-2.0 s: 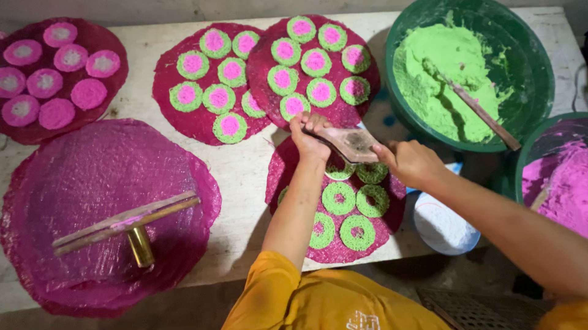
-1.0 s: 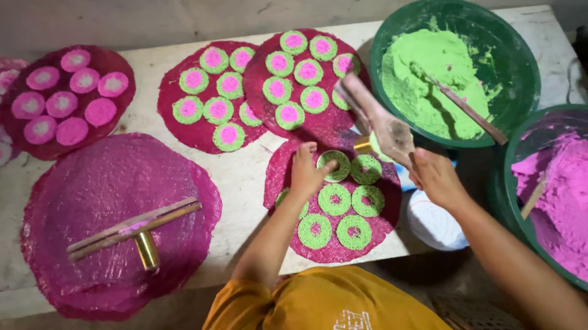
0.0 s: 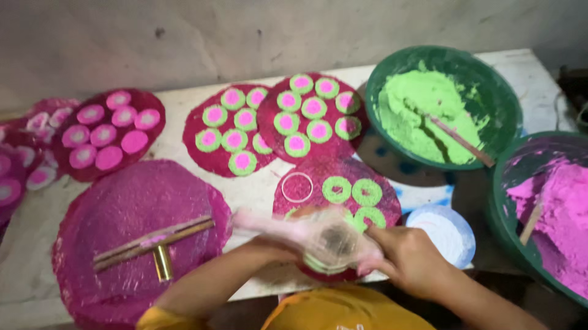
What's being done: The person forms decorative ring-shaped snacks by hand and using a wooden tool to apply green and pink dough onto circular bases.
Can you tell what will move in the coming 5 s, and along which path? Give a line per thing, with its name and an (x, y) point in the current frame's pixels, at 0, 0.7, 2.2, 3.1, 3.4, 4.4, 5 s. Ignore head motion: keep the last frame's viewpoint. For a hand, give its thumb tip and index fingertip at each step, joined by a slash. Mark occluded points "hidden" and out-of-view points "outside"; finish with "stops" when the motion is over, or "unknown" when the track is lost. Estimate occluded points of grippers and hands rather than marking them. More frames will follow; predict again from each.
wooden press with brass nozzle for green dough: (331, 240) (331, 294) (289, 220) (267, 210) (256, 219) (251, 214) (255, 206)
long wooden spatula for green dough: (455, 138) (455, 138) (422, 111) (427, 117) (418, 135) (411, 139) (411, 149)
left hand: (343, 263)/(358, 245) (316, 293)/(329, 286) (312, 234)/(306, 231) (286, 217)/(284, 209) (275, 225)/(272, 219) (269, 222)/(257, 209) (273, 215)/(262, 203)
right hand: (367, 274)/(379, 248) (379, 308)/(365, 298) (431, 116)/(429, 115) (437, 121)/(428, 116) (422, 142)/(410, 136) (412, 144)/(401, 133) (418, 156)/(407, 151)

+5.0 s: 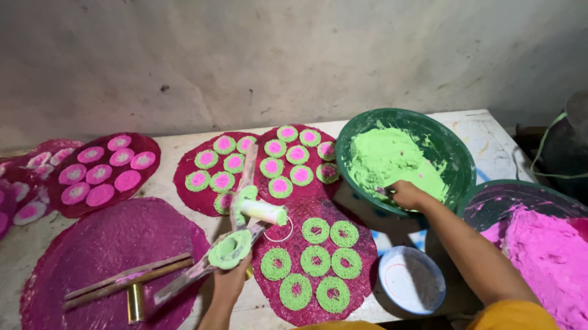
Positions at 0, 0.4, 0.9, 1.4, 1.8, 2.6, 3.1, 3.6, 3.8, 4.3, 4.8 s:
wooden press with brass nozzle for green dough: (233, 244) (248, 209) (254, 227) (213, 239) (219, 236) (214, 239) (211, 234) (215, 217) (205, 211) (239, 199) (234, 179)
long wooden spatula for green dough: (386, 192) (395, 178) (330, 211) (339, 199) (326, 216) (312, 198) (321, 193) (309, 207) (271, 196) (303, 210) (356, 190)
left hand: (250, 253)/(241, 241) (256, 216)/(249, 206) (258, 231)/(248, 212) (222, 238)/(225, 231) (222, 237)/(223, 241) (234, 233)/(211, 199) (208, 222)/(194, 203) (221, 218)/(220, 219) (214, 205)/(199, 191) (250, 211)/(239, 183) (248, 191)/(240, 183)
right hand: (392, 198)/(382, 193) (415, 186)/(398, 183) (321, 221)/(311, 211) (302, 225)/(281, 217) (292, 240)/(278, 232) (268, 239)/(255, 228) (288, 218)/(264, 202) (275, 227)/(259, 213) (261, 216)/(249, 194) (291, 219)/(286, 202) (360, 206)/(351, 187)

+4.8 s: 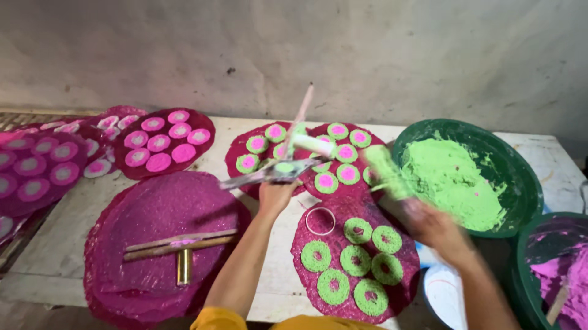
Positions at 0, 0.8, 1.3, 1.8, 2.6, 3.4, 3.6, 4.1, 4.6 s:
wooden press with brass nozzle for green dough: (287, 167) (329, 284) (336, 281) (451, 281) (400, 247) (324, 277) (323, 236) (302, 236) (305, 224)
long wooden spatula for green dough: (404, 197) (501, 218) stops
round magenta mesh mat with green dough rings: (355, 259) (355, 259) (355, 259) (361, 262) (335, 263) (340, 260) stops
left hand: (299, 181)/(291, 172) (333, 292)/(335, 279) (341, 289)/(349, 275) (302, 219)/(302, 212) (273, 272)/(267, 257) (229, 217)/(264, 197) (242, 197)/(254, 194) (233, 202)/(243, 203) (237, 186)/(247, 191)
right hand: (417, 214)/(409, 194) (366, 304)/(364, 290) (340, 311)/(368, 236) (407, 326)/(433, 289) (373, 298)/(377, 263) (344, 266)/(325, 290) (340, 227)/(339, 257) (309, 229)/(326, 257) (307, 221)/(318, 236)

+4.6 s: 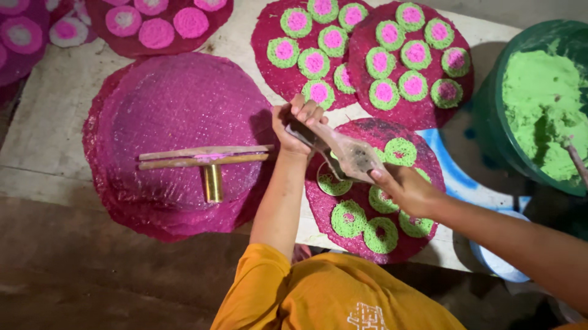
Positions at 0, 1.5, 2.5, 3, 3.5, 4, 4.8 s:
wooden press with brass nozzle for green dough: (349, 156) (280, 121) (236, 118) stops
wooden press with brass nozzle for pink dough: (208, 159) (208, 159) (381, 295) (416, 219) (433, 179) (387, 176) (368, 179)
left hand: (281, 105)/(293, 114) (249, 201)/(218, 180) (395, 312)/(411, 304) (451, 271)/(470, 266) (470, 223)/(473, 214) (425, 210)/(426, 198) (408, 211)/(409, 196)
right hand: (374, 170)/(375, 181) (297, 161)/(311, 136) outside/(479, 318) outside outside outside outside

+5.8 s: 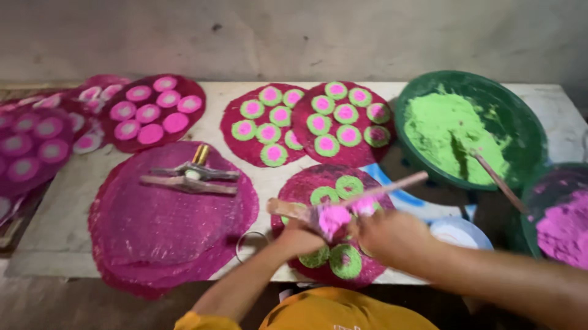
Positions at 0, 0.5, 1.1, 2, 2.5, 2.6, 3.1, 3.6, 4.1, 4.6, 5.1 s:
wooden press with brass nozzle for pink dough: (331, 218) (315, 203) (301, 205) (291, 180) (307, 164) (303, 159) (383, 213) (395, 276) (324, 202) (309, 186) (298, 183)
wooden spatula for pink dough: (363, 218) (338, 206) (326, 213) (317, 172) (337, 183) (335, 193) (452, 224) outside stops
left hand: (343, 227)/(345, 221) (316, 208)/(320, 194) (307, 203)/(311, 189) (299, 178)/(291, 161) (314, 159)/(300, 135) (312, 159)/(299, 138) (385, 241)/(391, 228) (397, 293)/(398, 269) (313, 233)/(321, 193) (246, 158)/(258, 146) (239, 151)/(254, 149)
right hand: (369, 230)/(359, 215) (344, 219)/(338, 206) (342, 218)/(334, 206) (344, 203)/(327, 170) (356, 206)/(352, 183) (358, 217)/(353, 194) (575, 243)/outside (461, 309)/(451, 288) (375, 213)/(336, 230) (343, 189)/(337, 221) (322, 192)/(327, 216)

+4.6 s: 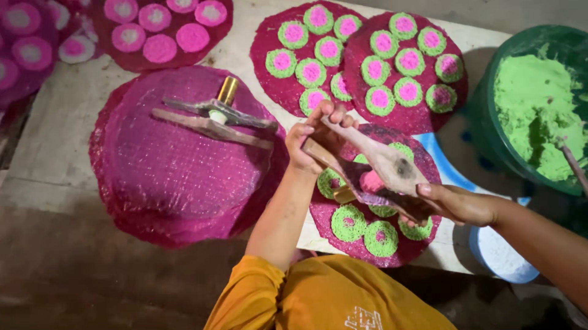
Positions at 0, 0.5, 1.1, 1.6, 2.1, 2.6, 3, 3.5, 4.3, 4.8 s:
wooden press with brass nozzle for pink dough: (381, 174) (356, 160) (360, 177) (368, 204) (398, 213) (415, 226) (427, 209) (415, 179) (389, 140) (420, 128)
left hand: (308, 130)/(327, 117) (286, 108)/(307, 108) (299, 128)/(314, 119) (311, 141)/(331, 149) (345, 149)/(360, 152) (373, 158)/(384, 167) (380, 135)/(392, 143) (367, 116)/(377, 125) (335, 85)/(346, 94) (367, 60)/(387, 67)
right hand: (420, 183)/(396, 210) (386, 176)/(377, 196) (397, 196)/(376, 209) (401, 223)/(392, 250) (434, 235)/(408, 261) (447, 250)/(435, 273) (456, 227)/(432, 251) (441, 194)/(433, 220) (413, 151)/(414, 175) (448, 144)/(443, 173)

